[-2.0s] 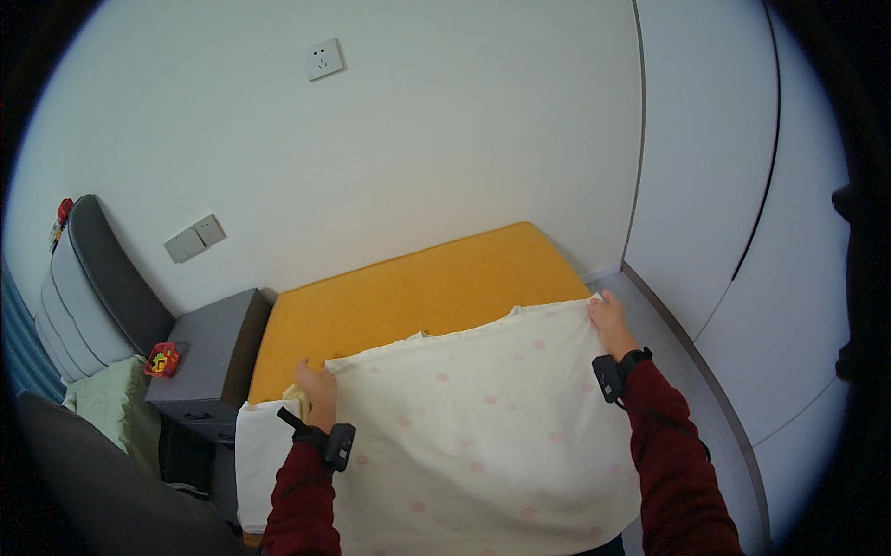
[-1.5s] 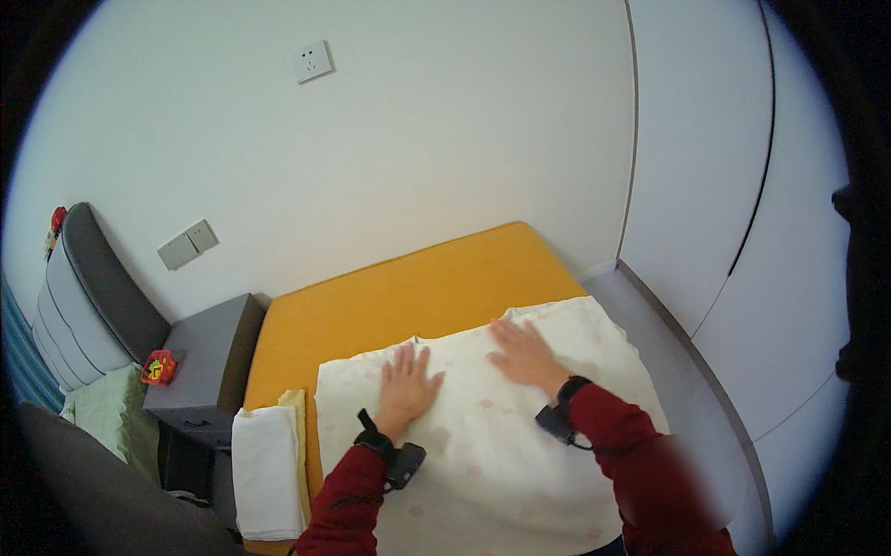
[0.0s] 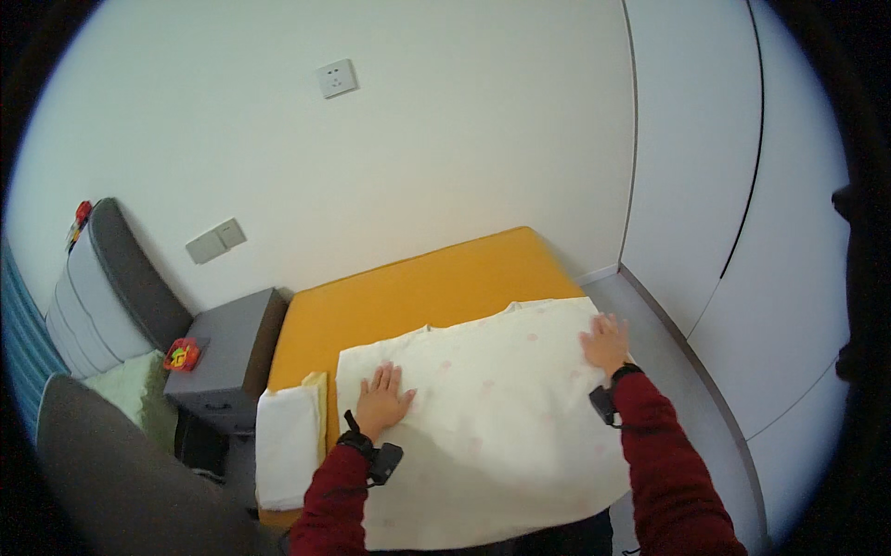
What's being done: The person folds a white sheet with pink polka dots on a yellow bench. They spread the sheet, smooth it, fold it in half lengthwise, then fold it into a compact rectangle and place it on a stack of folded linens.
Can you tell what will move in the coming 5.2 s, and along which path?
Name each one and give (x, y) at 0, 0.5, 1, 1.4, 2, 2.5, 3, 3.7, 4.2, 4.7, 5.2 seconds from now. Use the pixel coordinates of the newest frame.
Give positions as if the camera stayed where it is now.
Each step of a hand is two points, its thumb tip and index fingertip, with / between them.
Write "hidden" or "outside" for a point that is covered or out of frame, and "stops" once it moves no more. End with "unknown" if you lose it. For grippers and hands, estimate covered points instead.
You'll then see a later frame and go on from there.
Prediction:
white sheet with pink polka dots: (487, 417) (497, 422) (491, 425) (493, 429) (497, 439) (498, 434) (496, 428) (492, 422) (487, 420) (487, 424) (495, 428)
left hand: (413, 390)/(396, 365) (440, 448)/(423, 419) (356, 513)/(360, 513) (355, 516)/(363, 520) (318, 516)/(332, 527) (342, 527)/(347, 541) (451, 450)/(437, 430) (410, 436)/(385, 414) (416, 411)/(396, 389) (390, 424)/(363, 405) (442, 473)/(415, 440)
right hand: (582, 336)/(595, 315) (557, 411)/(565, 383) (660, 447)/(655, 445) (643, 450)/(642, 447) (680, 425)/(678, 438) (664, 446)/(670, 459) (541, 431)/(546, 402) (604, 383)/(617, 358) (553, 374)/(561, 348) (621, 378)/(631, 362) (544, 447)/(547, 412)

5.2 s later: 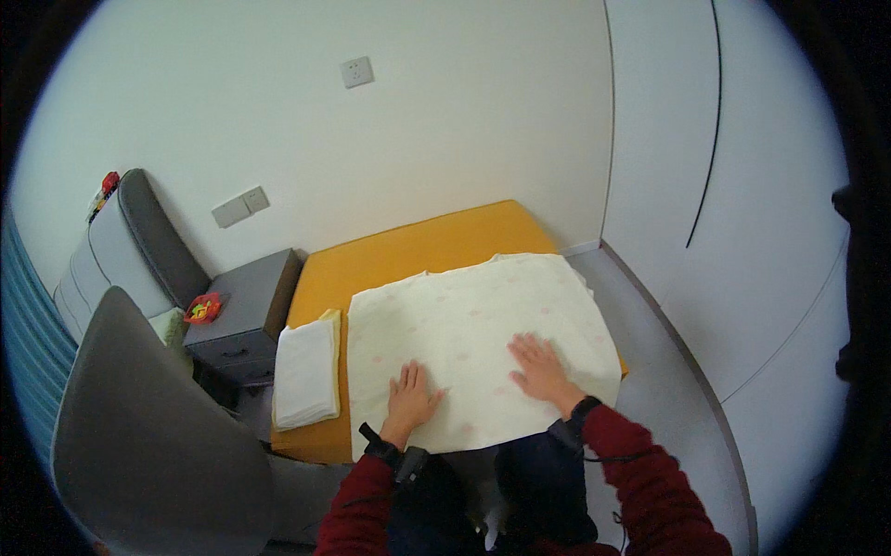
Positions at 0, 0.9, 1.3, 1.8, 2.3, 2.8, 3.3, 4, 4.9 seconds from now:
white sheet with pink polka dots: (480, 353) (479, 350) (473, 353) (476, 344) (473, 352) (475, 351) (480, 358) (477, 355) (481, 375)
left hand: (436, 393)/(413, 365) (453, 359)/(437, 335) (401, 341)/(376, 328) (435, 307)/(417, 288) (412, 297)/(397, 282) (396, 331)/(382, 308) (382, 385)/(370, 359) (360, 445)/(364, 449) (314, 458)/(312, 451)
right hand: (522, 372)/(524, 342) (509, 344)/(508, 322) (546, 305)/(558, 284) (501, 287)/(508, 266) unknown

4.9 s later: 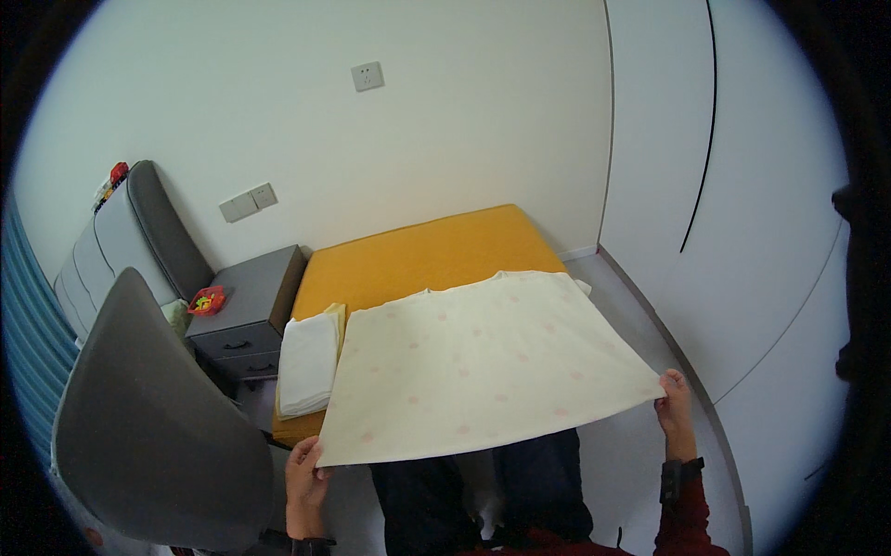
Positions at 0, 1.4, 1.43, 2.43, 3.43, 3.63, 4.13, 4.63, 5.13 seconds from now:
white sheet with pink polka dots: (480, 367) (461, 339) (462, 340) (471, 326) (475, 332) (474, 334) (473, 330) (473, 316) (474, 314)
left hand: (317, 444)/(316, 438) (349, 315)/(346, 313) (353, 315)/(346, 310) (353, 382)/(357, 373) (408, 339)/(391, 320) (421, 335)/(407, 315) (374, 394)/(379, 372) (324, 315)/(325, 312) (316, 320)/(318, 323)
right hand: (664, 375)/(664, 376) (569, 278)/(573, 272) (568, 281)/(574, 273) (600, 317)/(610, 319) (544, 304)/(551, 287) (527, 305)/(530, 288) (589, 348)/(581, 334) (621, 256)/(619, 250) (628, 254)/(625, 250)

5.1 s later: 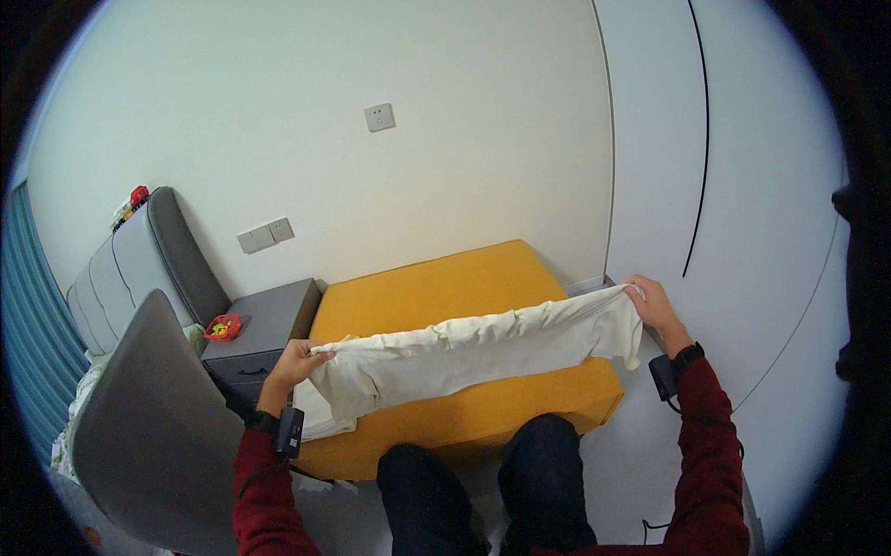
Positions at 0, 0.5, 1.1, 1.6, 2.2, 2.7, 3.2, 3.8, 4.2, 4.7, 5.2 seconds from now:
white sheet with pink polka dots: (480, 350) (473, 381) (483, 391) (485, 388) (480, 388) (483, 385) (488, 385) (485, 386) (478, 388) (465, 390) (431, 377)
left hand: (332, 353)/(334, 355) (357, 355)/(348, 360) (448, 379)/(434, 357) (425, 405)/(415, 377) (386, 441)/(374, 422) (350, 428)/(347, 430) (386, 415)/(367, 404) (597, 418)/(595, 384) (580, 377)/(577, 371) (541, 368)/(542, 359) (387, 411)/(392, 407)
right hand: (628, 288)/(625, 285) (597, 301)/(596, 297) (526, 359)/(528, 338) (566, 379)/(571, 358) (607, 394)/(616, 377) (602, 378)/(597, 382) (604, 384)/(614, 397) (598, 386)/(596, 392) (615, 374)/(601, 381) (557, 313)/(549, 311) (372, 360)/(376, 364)

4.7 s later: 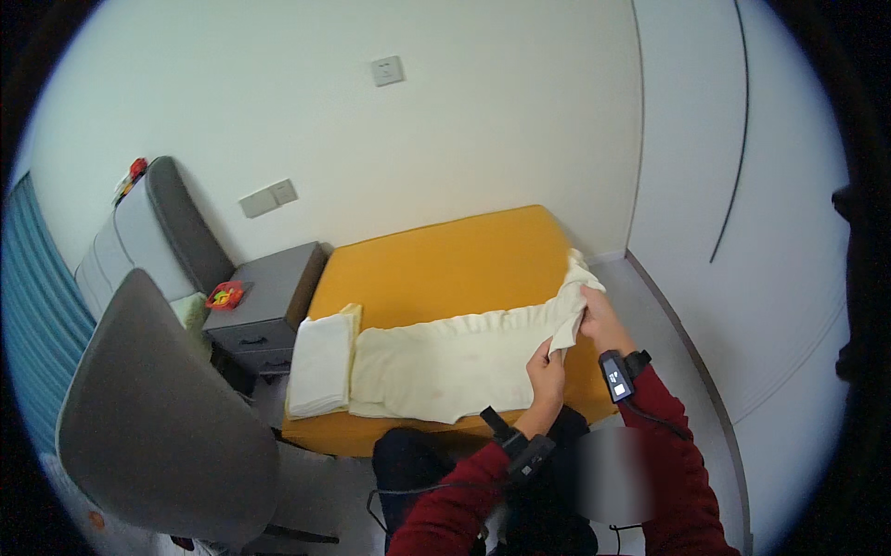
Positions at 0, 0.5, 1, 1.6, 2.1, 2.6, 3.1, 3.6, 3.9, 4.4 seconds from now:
white sheet with pink polka dots: (473, 364) (437, 349) (439, 365) (435, 373) (431, 375) (464, 383) (464, 345) (470, 228) (481, 349) (486, 363)
left hand: (557, 346)/(558, 335) (389, 385)/(394, 380) (374, 408)/(367, 410) (382, 404)/(378, 406) (476, 411)/(468, 411) (475, 428)/(478, 423) (405, 353)/(411, 347) (410, 215)/(416, 216) (443, 387)/(441, 385) (426, 363)/(417, 350)
right hand: (577, 284)/(568, 282) (374, 328)/(379, 333) (497, 346)/(504, 344) (504, 362)/(511, 358) (475, 332)/(483, 323) (524, 363)/(541, 366) (520, 293)/(516, 291) (546, 198)/(544, 200) (533, 364)/(540, 364) (543, 337)/(551, 336)

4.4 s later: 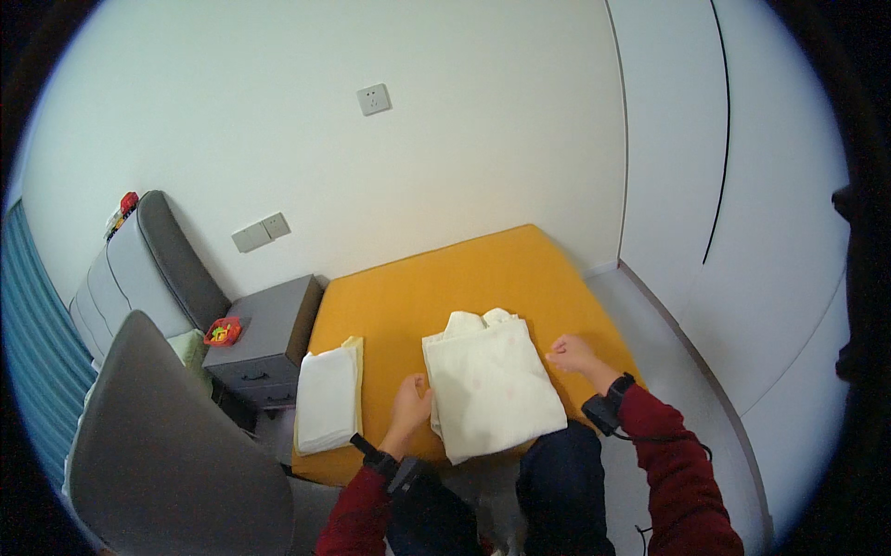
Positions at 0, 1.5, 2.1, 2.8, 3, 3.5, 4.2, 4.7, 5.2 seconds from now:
left hand: (431, 391)/(421, 378) (442, 341)/(433, 341) (468, 368)/(458, 344) (487, 406)/(469, 380) (465, 422)/(446, 398) (453, 444)/(445, 439) (457, 442)/(446, 426) (476, 432)/(457, 403) (438, 436)/(458, 405)
right hand: (545, 355)/(553, 353) (506, 325)/(502, 318) (488, 355)/(485, 337) (512, 396)/(506, 375) (546, 383)/(549, 364) (550, 419)/(556, 411) (562, 410)/(559, 398) (524, 411)/(525, 381) (554, 397)/(532, 389)

